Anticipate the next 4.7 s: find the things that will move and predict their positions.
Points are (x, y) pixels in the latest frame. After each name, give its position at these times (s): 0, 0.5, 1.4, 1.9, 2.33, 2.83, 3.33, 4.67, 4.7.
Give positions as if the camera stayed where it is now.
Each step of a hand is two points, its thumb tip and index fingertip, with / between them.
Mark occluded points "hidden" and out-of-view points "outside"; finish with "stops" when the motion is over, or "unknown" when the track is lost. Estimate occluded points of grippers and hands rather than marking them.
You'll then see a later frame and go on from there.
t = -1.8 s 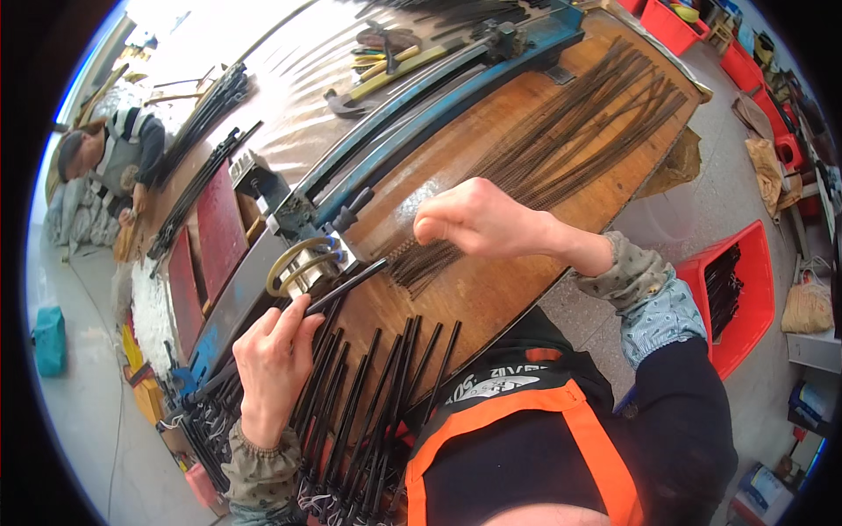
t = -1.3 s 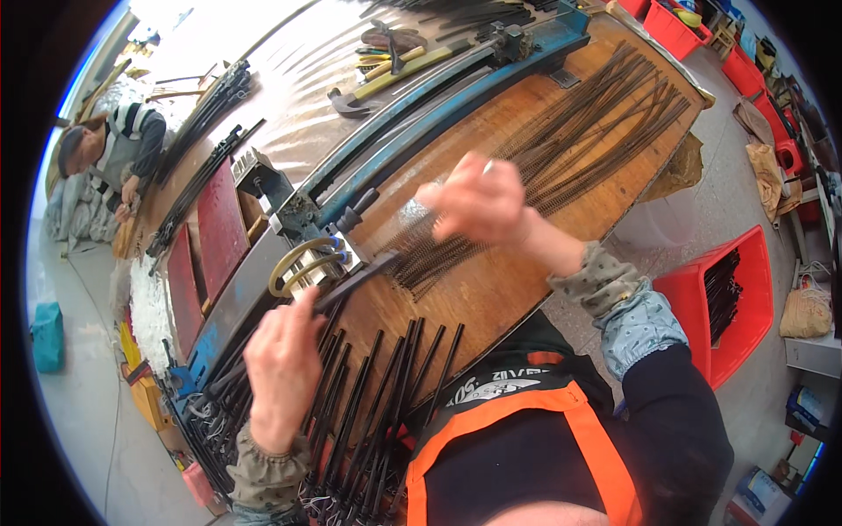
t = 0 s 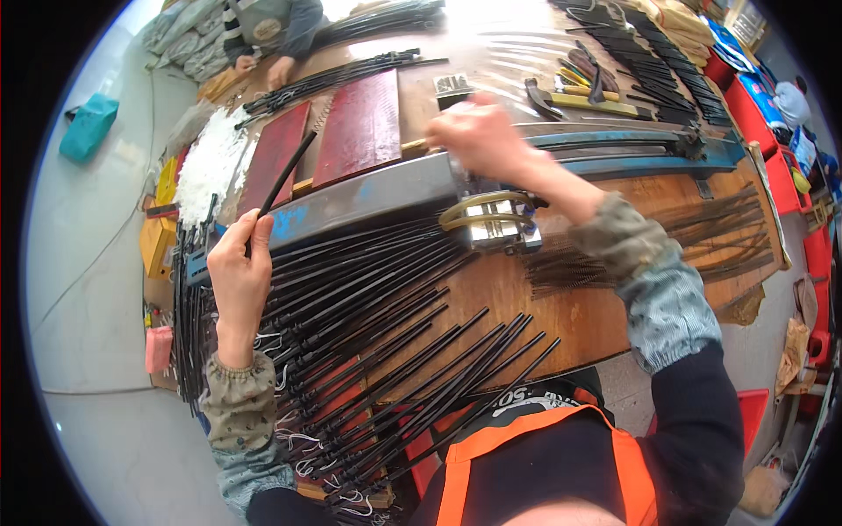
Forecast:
black umbrella shaft: (246, 239) (327, 185) (351, 175) (361, 180) (320, 151) hidden hidden hidden hidden
black umbrella shaft: hidden hidden hidden hidden hidden (371, 330) (423, 328) (548, 183) (553, 176)
long coil spring: hidden hidden hidden hidden hidden hidden (641, 262) (691, 235) (696, 227)
left hand: (264, 219)/(256, 213) (425, 156)/(412, 155) (428, 155)/(417, 157) (434, 157)/(418, 163) (362, 148)/(361, 137) (450, 292)/(438, 294) (484, 312)/(472, 315) (565, 192)/(580, 183) (572, 189)/(584, 178)
right hand: (443, 140)/(444, 137) (644, 128)/(645, 128) (602, 183)/(597, 169) (556, 203)/(551, 190) (537, 276)/(546, 262) (547, 251)/(547, 255) (547, 275)/(547, 265) (634, 210)/(635, 185) (647, 207)/(647, 184)

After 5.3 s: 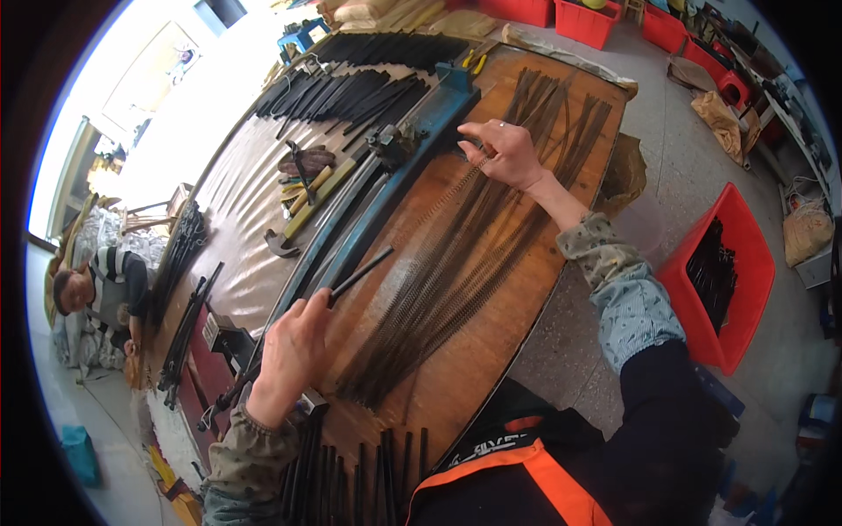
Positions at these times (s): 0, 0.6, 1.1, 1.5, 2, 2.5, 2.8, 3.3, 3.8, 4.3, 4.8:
black umbrella shaft: (289, 326) (267, 368) (195, 430) (201, 492) (220, 499) (225, 503) (225, 432) (230, 428) (228, 423) (242, 434) hidden
long coil spring: (458, 181) (387, 279) (251, 272) (155, 304) (154, 325) hidden hidden hidden hidden hidden hidden
left hand: (329, 321)/(330, 300) (285, 355)/(290, 327) (197, 412)/(194, 404) (196, 474)/(188, 467) (216, 478)/(209, 473) (224, 472)/(217, 466) (244, 390)/(240, 384) (250, 377)/(250, 373) (247, 375)/(248, 381) (249, 378)/(248, 382) (270, 424)/(266, 427)
right hand: (461, 152)/(459, 141) (373, 289)/(349, 273) (349, 262)/(344, 249) (230, 374)/(230, 366) (233, 372)/(234, 366) (295, 265)/(295, 262) (356, 189)/(355, 185) (361, 181)/(361, 175) (347, 293)/(328, 289) (327, 341)/(316, 338) (411, 401)/(394, 406)

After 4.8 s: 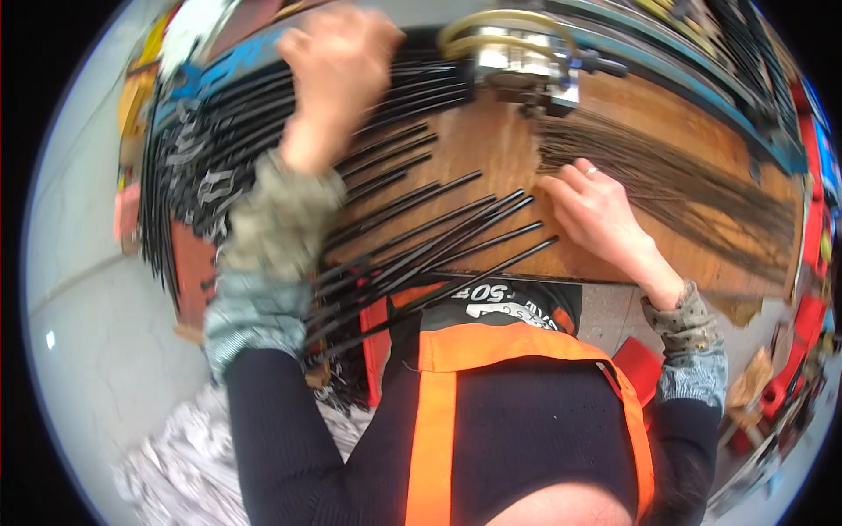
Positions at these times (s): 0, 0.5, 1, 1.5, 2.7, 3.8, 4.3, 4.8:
black umbrella shaft: hidden (389, 281) (381, 238) (595, 30) outside (302, 6) (323, 8) (320, 9)
long coil spring: hidden (667, 206) (687, 232) (742, 186) outside hidden hidden hidden
left hand: (391, 49)/(379, 46) (482, 228)/(468, 227) (487, 233)/(490, 216) (618, 68)/(659, 64) unknown
right hand: (560, 207)/(544, 191) (556, 174)/(557, 169) (583, 204)/(564, 180) (699, 138)/(724, 117) (655, 64)/(654, 51) (718, 73)/(717, 69) (719, 79)/(722, 78) (684, 80)/(683, 58)

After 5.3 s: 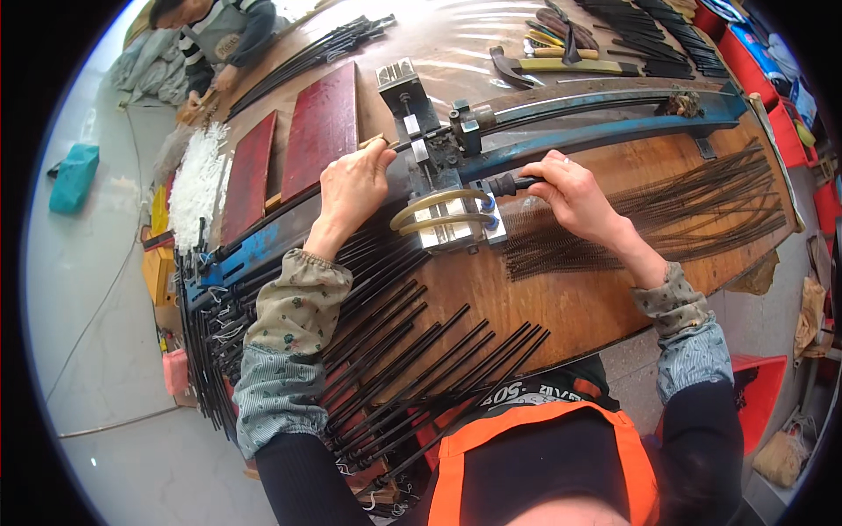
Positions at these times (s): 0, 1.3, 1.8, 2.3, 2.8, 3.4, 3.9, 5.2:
black umbrella shaft: hidden (369, 303) (412, 307) (494, 130) (526, 142) (499, 169) (393, 182) (245, 260)
long coil spring: hidden (643, 235) (654, 270) (686, 173) (699, 167) (656, 190) (597, 186) hidden
left hand: (391, 153)/(378, 160) (469, 281)/(459, 271) (490, 290)/(475, 289) (540, 143)/(573, 120) (568, 155)/(591, 134) (525, 172)/(566, 147) (436, 173)/(470, 151) (296, 208)/(298, 191)
right hand: (534, 185)/(527, 170) (525, 257)/(526, 253) (537, 283)/(520, 249) (628, 160)/(629, 130) (685, 153)/(692, 144) (625, 159)/(643, 125) (568, 178)/(567, 143) (593, 88)/(589, 85)

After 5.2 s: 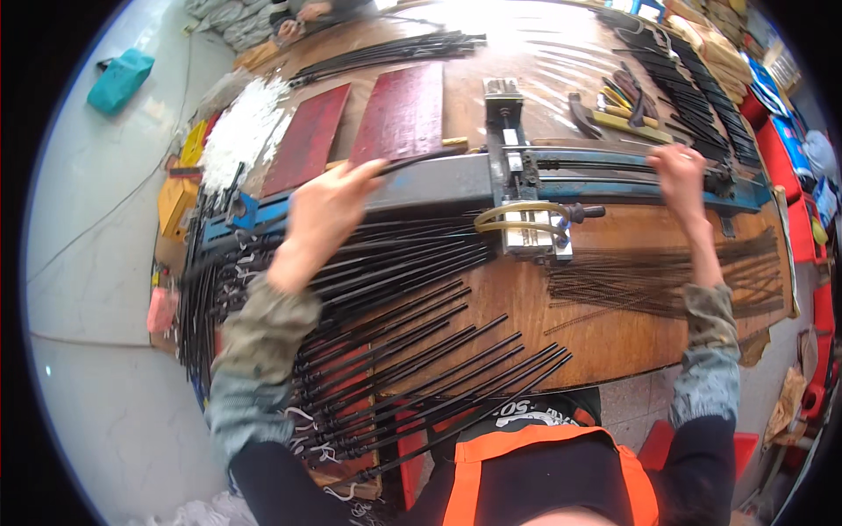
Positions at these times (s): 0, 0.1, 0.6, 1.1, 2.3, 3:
black umbrella shaft: (309, 208) (367, 166) (384, 164) (393, 162) (353, 124) hidden
left hand: (381, 176)/(388, 160) (450, 160)/(453, 148) (487, 161)/(480, 159) (480, 157)/(465, 161) (438, 251)/(419, 237) (483, 315)/(483, 305)
right hand: (656, 159)/(654, 156) (678, 164)/(677, 162) (683, 168)/(685, 166) (648, 195)/(647, 172) (566, 313)/(558, 304) (556, 283)/(560, 287)

